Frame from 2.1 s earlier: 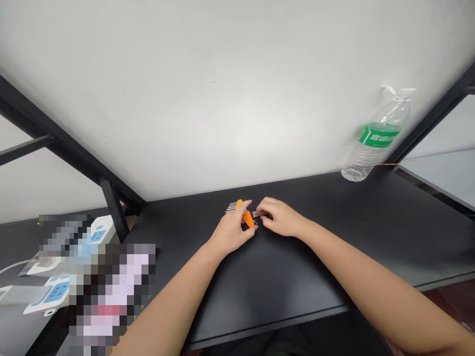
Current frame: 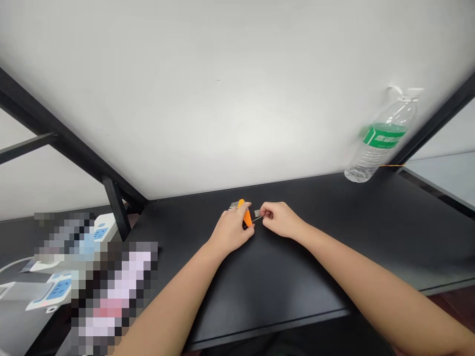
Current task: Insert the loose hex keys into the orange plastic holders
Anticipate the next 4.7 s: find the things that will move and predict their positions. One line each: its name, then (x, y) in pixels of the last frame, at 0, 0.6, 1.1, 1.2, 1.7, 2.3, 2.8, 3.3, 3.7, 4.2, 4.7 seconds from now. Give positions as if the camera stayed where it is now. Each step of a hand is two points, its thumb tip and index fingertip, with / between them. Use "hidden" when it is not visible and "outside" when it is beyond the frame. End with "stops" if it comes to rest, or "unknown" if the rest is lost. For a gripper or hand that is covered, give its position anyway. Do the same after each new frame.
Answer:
left hand: (251, 225)/(252, 205) (253, 223)/(252, 204) (254, 226)/(255, 204) (254, 226)/(256, 205) (249, 223)/(251, 206) (253, 224)/(253, 207) (252, 223)/(252, 204) (256, 223)/(254, 204) (256, 222)/(253, 204) (257, 225)/(255, 203) (259, 231)/(259, 206)
right hand: (269, 220)/(264, 219) (269, 217)/(262, 213) (262, 223)/(259, 228) (263, 224)/(260, 227) (267, 221)/(265, 219) (275, 208)/(270, 207) (285, 205)/(280, 202) (269, 209)/(258, 211) (274, 204)/(263, 205) (275, 205)/(263, 208) (275, 209)/(265, 213)

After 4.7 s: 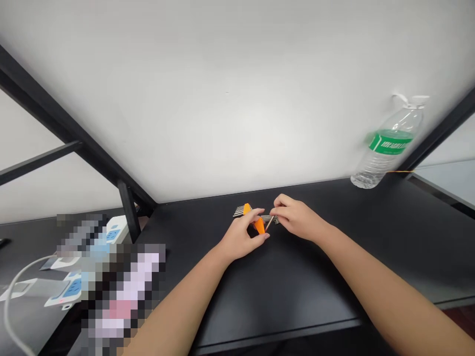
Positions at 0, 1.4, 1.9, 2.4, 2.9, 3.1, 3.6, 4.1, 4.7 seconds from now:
silver hex key: hidden hidden hidden hidden hidden hidden hidden (278, 213) (264, 214)
left hand: (265, 235)/(265, 211) (265, 230)/(261, 207) (263, 226)/(258, 206) (262, 226)/(257, 204) (263, 229)/(260, 206) (264, 229)/(260, 207) (266, 233)/(267, 209) (264, 225)/(266, 215) (262, 227)/(260, 207)
right hand: (281, 214)/(271, 218) (278, 213)/(272, 212) (289, 218)/(287, 218) (276, 210)/(268, 214) (279, 210)/(268, 214) (279, 213)/(268, 217) (272, 228)/(264, 227) (287, 215)/(286, 215) (275, 212)/(267, 216)

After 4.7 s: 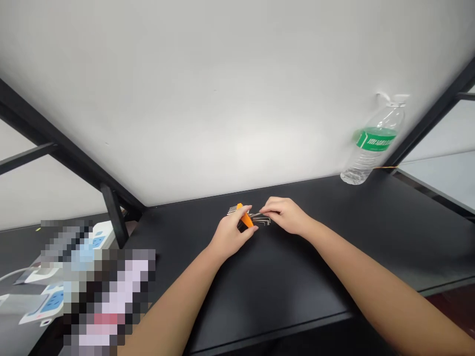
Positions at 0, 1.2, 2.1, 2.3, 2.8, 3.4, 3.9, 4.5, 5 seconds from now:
right hand: (268, 212)/(259, 217) (272, 224)/(266, 219) (266, 217)/(267, 219) (269, 218)/(268, 220) (276, 220)/(273, 223) (278, 223)/(276, 223) (268, 216)/(259, 222) (266, 226)/(258, 233) (266, 222)/(267, 225)

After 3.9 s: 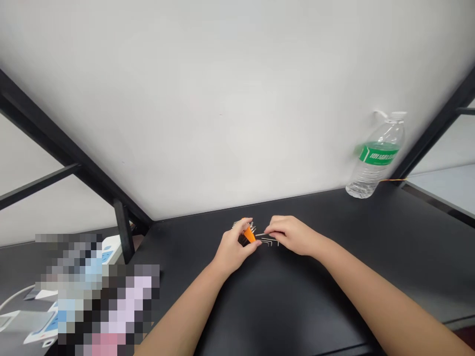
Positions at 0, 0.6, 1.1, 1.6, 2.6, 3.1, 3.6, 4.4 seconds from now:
left hand: (258, 242)/(253, 220) (262, 252)/(263, 228) (263, 250)/(259, 225) (261, 248)/(257, 224) (259, 245)/(255, 223) (261, 246)/(258, 224) (262, 250)/(264, 227) (262, 244)/(257, 224)
right hand: (272, 231)/(264, 237) (271, 241)/(263, 249) (271, 237)/(271, 240) (279, 239)/(277, 244) (272, 237)/(263, 243) (276, 240)/(268, 247) (269, 245)/(265, 251) (287, 246)/(286, 249)

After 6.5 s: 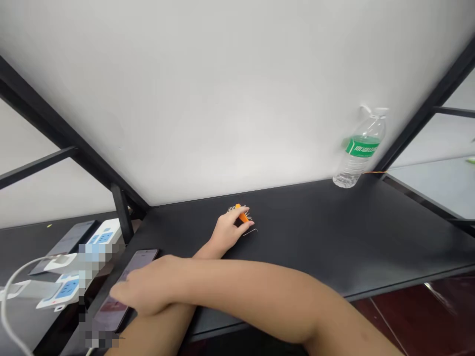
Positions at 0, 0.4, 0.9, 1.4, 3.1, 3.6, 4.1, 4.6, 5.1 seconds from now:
orange hex key holder: (242, 215) (238, 213) (242, 213) (243, 215) hidden (262, 210) stops
orange hex key holder: hidden hidden hidden hidden (235, 210) (237, 214) (235, 214) (241, 243) (240, 238)
small silver hex key: (251, 232) (247, 234) (258, 225) (254, 225) hidden hidden hidden hidden hidden
right hand: (138, 298)/(136, 301) (253, 233)/(253, 233) (264, 229)/(263, 231) (259, 226)/(260, 231) unknown

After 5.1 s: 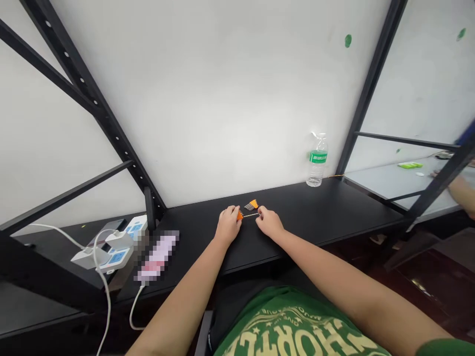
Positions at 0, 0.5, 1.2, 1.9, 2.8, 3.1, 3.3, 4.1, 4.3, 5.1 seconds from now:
orange hex key holder: (240, 216) (249, 216) (250, 214) (251, 215) (255, 205) (255, 209) (255, 208) (249, 208) stops
left hand: (238, 218)/(241, 206) (250, 220)/(251, 208) (250, 217)/(252, 207) (251, 218)/(252, 207) (255, 208)/(256, 197) (256, 212)/(258, 202) (255, 212)/(257, 202) (250, 212)/(251, 201) stops
right hand: (262, 218)/(258, 215) (257, 219)/(253, 217) (261, 215)/(257, 214) (266, 211)/(264, 211) (259, 207)/(255, 206) (261, 210)/(258, 210) (262, 210)/(257, 209) (260, 220)/(257, 219) (260, 214)/(258, 213) (264, 214)/(263, 215)

